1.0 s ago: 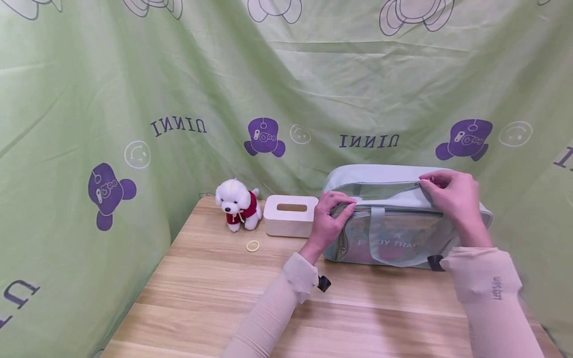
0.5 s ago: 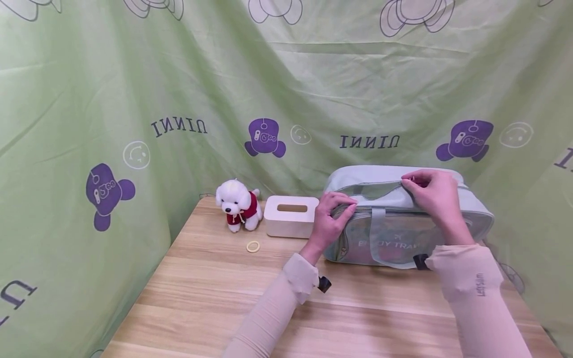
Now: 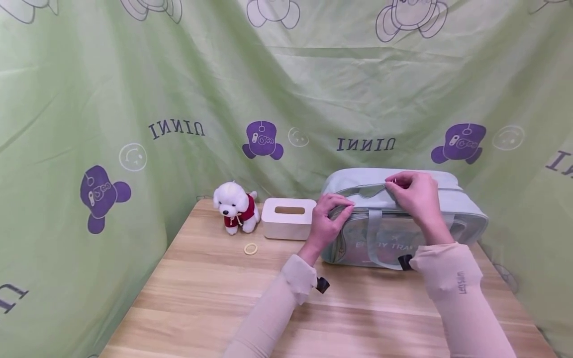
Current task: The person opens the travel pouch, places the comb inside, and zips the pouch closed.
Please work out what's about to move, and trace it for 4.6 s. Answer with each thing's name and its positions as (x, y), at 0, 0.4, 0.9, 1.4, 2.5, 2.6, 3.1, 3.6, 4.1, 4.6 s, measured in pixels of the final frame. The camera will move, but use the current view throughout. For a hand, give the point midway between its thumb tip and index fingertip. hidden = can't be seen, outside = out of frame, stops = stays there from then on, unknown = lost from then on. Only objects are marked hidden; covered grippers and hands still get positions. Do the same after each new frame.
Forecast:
left hand: (354, 206) (354, 208) (354, 208) (354, 208) (354, 188) (358, 187) (356, 190) (353, 184) (354, 186) (345, 181)
right hand: (388, 182) (379, 184) (370, 181) (363, 183) (374, 200) stops

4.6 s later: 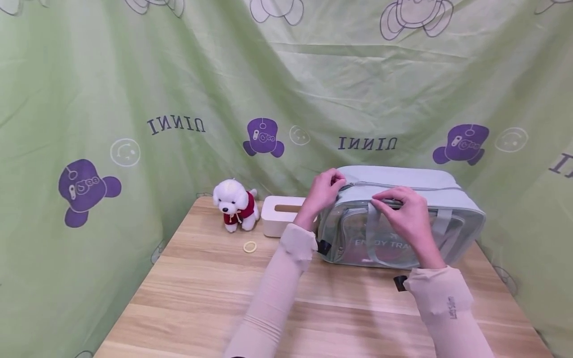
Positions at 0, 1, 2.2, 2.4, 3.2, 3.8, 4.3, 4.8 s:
left hand: (346, 181) (323, 186) (313, 204) (313, 208) (315, 215) stops

